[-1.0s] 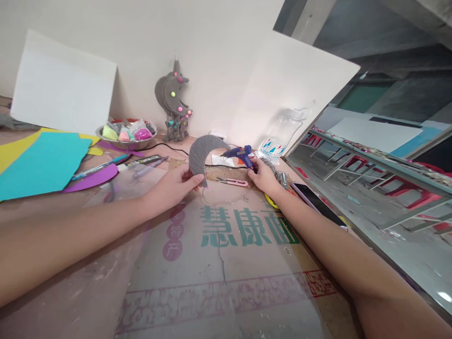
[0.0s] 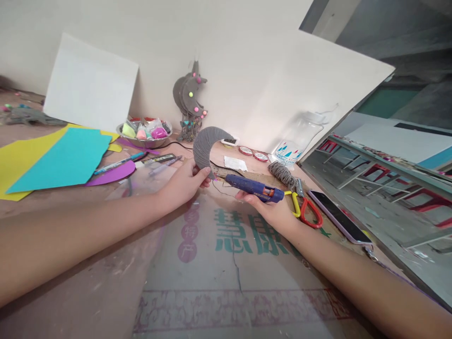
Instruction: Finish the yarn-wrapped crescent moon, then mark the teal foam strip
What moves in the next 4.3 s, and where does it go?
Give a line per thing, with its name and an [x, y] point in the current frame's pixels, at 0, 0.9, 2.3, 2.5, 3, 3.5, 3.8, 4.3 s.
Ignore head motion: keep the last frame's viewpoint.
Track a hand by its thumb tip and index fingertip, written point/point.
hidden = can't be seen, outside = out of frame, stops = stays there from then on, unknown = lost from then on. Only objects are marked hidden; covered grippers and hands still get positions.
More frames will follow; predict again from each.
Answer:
blue hot glue gun: [253, 187] [250, 188] [249, 188] [249, 187] [267, 165] [260, 161] [261, 160] [265, 160]
right hand: [243, 194]/[243, 196] [240, 196]/[242, 194] [240, 194]/[241, 194] [240, 194]/[240, 191] [257, 170]/[257, 170] [262, 170]/[262, 162] [263, 170]/[265, 162] [232, 192]/[233, 186]

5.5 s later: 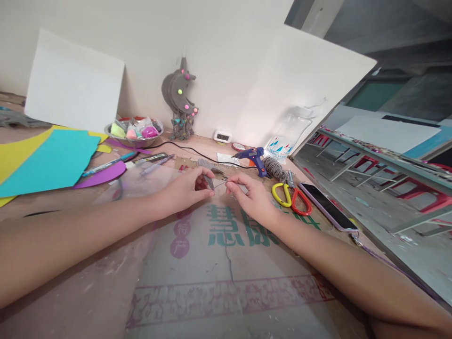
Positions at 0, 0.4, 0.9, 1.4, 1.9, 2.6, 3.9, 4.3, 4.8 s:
gray yarn-wrapped crescent moon: [205, 165] [207, 156] [211, 154] [214, 152] [211, 151] [213, 153] [213, 157] [215, 155] [218, 164]
left hand: [213, 191]/[215, 180] [217, 187]/[215, 177] [217, 191]/[216, 182] [217, 192]/[216, 185] [218, 187]/[216, 178] [218, 193]/[215, 181] [213, 178]/[215, 182] [209, 172]/[210, 186] [216, 187]/[221, 195]
right hand: [229, 182]/[228, 191] [231, 182]/[231, 189] [226, 188]/[226, 185] [224, 190]/[223, 193] stops

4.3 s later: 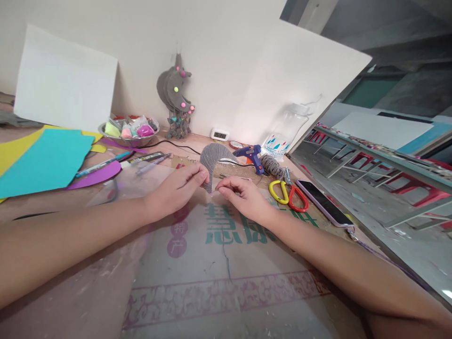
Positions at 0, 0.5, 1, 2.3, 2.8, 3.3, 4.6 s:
gray yarn-wrapped crescent moon: [211, 153] [215, 162] [227, 163] [191, 146] [187, 148] [188, 149] [182, 146]
blue hot glue gun: [251, 153] [251, 153] [251, 153] [251, 153] [251, 153] [250, 154] [250, 164]
left hand: [206, 171]/[207, 185] [212, 185]/[219, 193] [218, 195]/[213, 195] [208, 171]/[197, 179] [206, 167]/[197, 179] [206, 168]/[199, 183] [203, 161]/[197, 173]
right hand: [220, 188]/[217, 192] [219, 187]/[217, 194] [218, 192]/[219, 193] [218, 194]/[217, 199] [253, 156]/[254, 160] [252, 168]/[254, 156] [237, 173]/[234, 175]

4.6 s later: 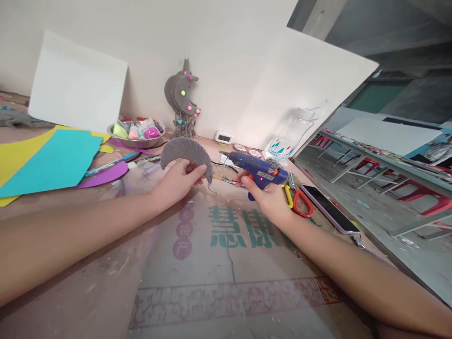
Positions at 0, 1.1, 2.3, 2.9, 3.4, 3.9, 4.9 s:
blue hot glue gun: [257, 169] [242, 182] [242, 182] [241, 182] [267, 155] [265, 157] [261, 161]
right hand: [243, 177]/[239, 179] [235, 189]/[245, 199] [235, 189]/[236, 189] [234, 188]/[236, 189] [258, 159]/[252, 165] unknown

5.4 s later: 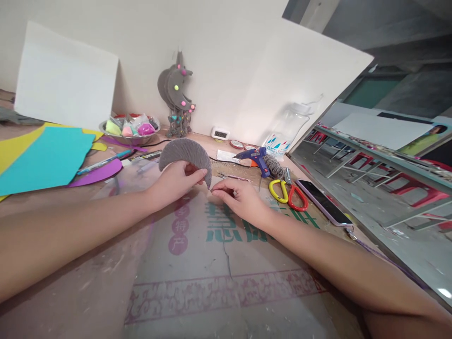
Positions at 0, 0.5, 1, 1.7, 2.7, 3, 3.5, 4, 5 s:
gray yarn-wrapped crescent moon: [186, 150] [187, 151] [187, 150] [188, 151] [201, 152] stops
left hand: [208, 170]/[203, 182] [208, 170]/[202, 184] [210, 170]/[204, 185] [211, 171]/[205, 185] [213, 195]/[220, 183] [213, 195]/[218, 185] [211, 188]/[217, 180] [211, 190]/[217, 182] [206, 186]/[217, 182]
right hand: [215, 190]/[212, 194] [220, 185]/[219, 191] [220, 187]/[219, 192] [224, 178]/[219, 181] [221, 182]/[221, 188] [220, 182]/[222, 190] [220, 188]/[223, 194] stops

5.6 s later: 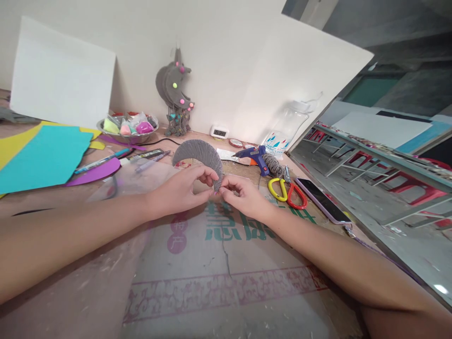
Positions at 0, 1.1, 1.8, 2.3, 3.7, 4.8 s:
left hand: [210, 190]/[216, 182] [210, 187]/[216, 182] [208, 185]/[214, 183] [210, 174]/[211, 186] [210, 173]/[202, 185] [207, 168]/[200, 182]
right hand: [222, 191]/[223, 196] [221, 191]/[223, 196] [220, 191]/[221, 196] [217, 190]/[219, 196] [221, 180]/[224, 181] [219, 185]/[216, 174]

